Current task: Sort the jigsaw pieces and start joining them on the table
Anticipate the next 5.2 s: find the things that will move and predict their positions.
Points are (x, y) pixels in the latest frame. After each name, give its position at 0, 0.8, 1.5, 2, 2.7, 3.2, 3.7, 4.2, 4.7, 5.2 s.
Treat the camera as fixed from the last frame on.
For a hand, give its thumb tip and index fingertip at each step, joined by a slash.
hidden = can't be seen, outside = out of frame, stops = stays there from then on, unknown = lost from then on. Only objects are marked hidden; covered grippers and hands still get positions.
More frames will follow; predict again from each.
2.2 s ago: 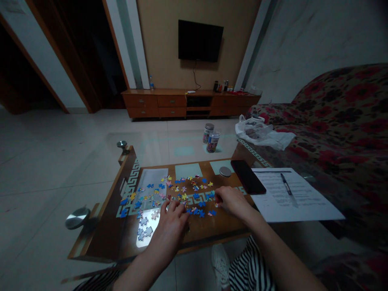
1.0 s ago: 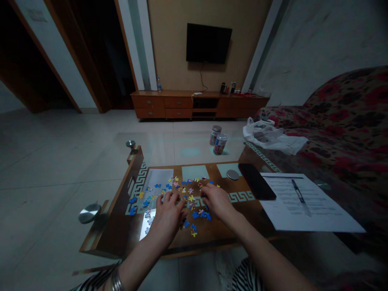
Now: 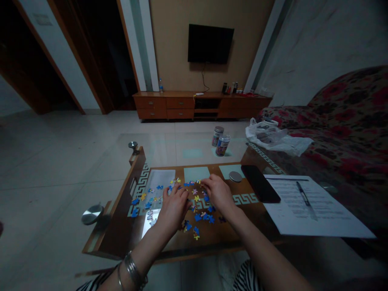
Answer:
left hand: (188, 202)/(190, 195) (191, 191)/(191, 184) (168, 190)/(175, 182) (173, 192)/(181, 181) (133, 201)/(143, 192) (123, 216)/(134, 207) (129, 223)/(145, 207) (134, 226)/(151, 214) (140, 223)/(156, 215) (154, 213)/(166, 205)
right hand: (205, 185)/(200, 185) (210, 187)/(202, 180) (216, 184)/(206, 175) (222, 188)/(210, 178) (206, 191)/(192, 183) (193, 192)/(178, 184) (195, 189)/(182, 183) (205, 195)/(189, 187) (214, 193)/(198, 187) (223, 199)/(206, 189)

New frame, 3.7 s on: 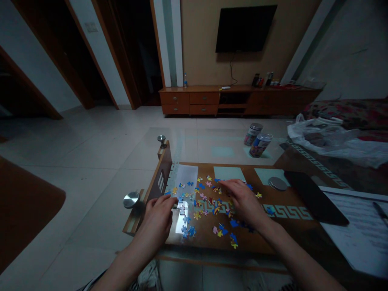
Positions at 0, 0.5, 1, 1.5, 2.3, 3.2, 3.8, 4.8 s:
left hand: (165, 216)/(178, 203) (169, 220)/(184, 211) (175, 219)/(189, 213) (187, 211)/(198, 205) (206, 216)/(217, 207) (203, 208)/(214, 201) (198, 193)/(206, 187) (189, 191)/(197, 185)
right hand: (231, 192)/(216, 184) (243, 201)/(223, 189) (254, 201)/(235, 191) (266, 210)/(244, 194) (273, 205)/(253, 188) (242, 209)/(225, 199) (236, 196)/(221, 185) (258, 188)/(242, 174)

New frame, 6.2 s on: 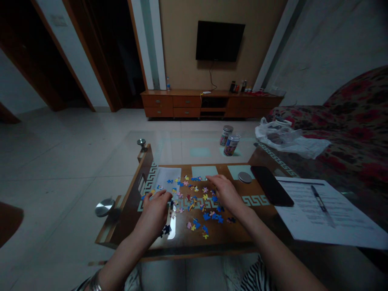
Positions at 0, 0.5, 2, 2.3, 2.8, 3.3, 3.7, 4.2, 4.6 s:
left hand: (160, 207)/(173, 200) (154, 205)/(166, 196) (138, 212)/(142, 209) (138, 211)/(141, 210) (138, 211)/(141, 212) (136, 211)/(141, 212) (138, 211)/(141, 212) (138, 212)/(142, 212) (138, 211)/(144, 214)
right hand: (218, 187)/(205, 178) (207, 184)/(195, 173) (239, 192)/(231, 188) (246, 207)/(242, 207) (250, 212)/(248, 213) (248, 211)/(247, 212) (244, 209)/(241, 208) (242, 213)/(240, 211) (242, 213)/(240, 212)

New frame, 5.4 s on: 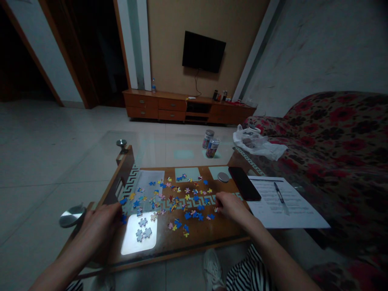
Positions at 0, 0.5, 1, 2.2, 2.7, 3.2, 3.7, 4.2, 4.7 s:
blue jigsaw piece: (124, 219) (127, 220) (145, 221) (144, 246) (136, 239) (130, 232) (124, 226) stops
left hand: (116, 217)/(120, 220) (123, 221)/(121, 221) (147, 217)/(140, 218) (147, 251)/(150, 240) (112, 237)/(126, 219) unknown
right hand: (220, 209)/(218, 208) (220, 209)/(218, 208) (190, 204)/(188, 207) unknown

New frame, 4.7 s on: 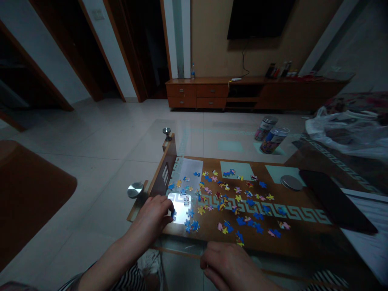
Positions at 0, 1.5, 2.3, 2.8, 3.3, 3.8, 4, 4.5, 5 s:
left hand: (167, 217)/(172, 214) (167, 216)/(172, 215) (167, 213)/(172, 211) (159, 206)/(165, 202) (162, 207)/(165, 204) (173, 220)/(176, 216) (183, 234)/(186, 223) (178, 226)/(183, 220) (181, 227)/(186, 222)
right hand: (211, 271)/(203, 274) (209, 219)/(205, 224) (205, 196)/(206, 198) (206, 200)/(205, 199) (207, 201)/(205, 200) (207, 207)/(205, 212) (206, 222)/(202, 227) (206, 231)/(203, 229) (209, 235)/(203, 231)

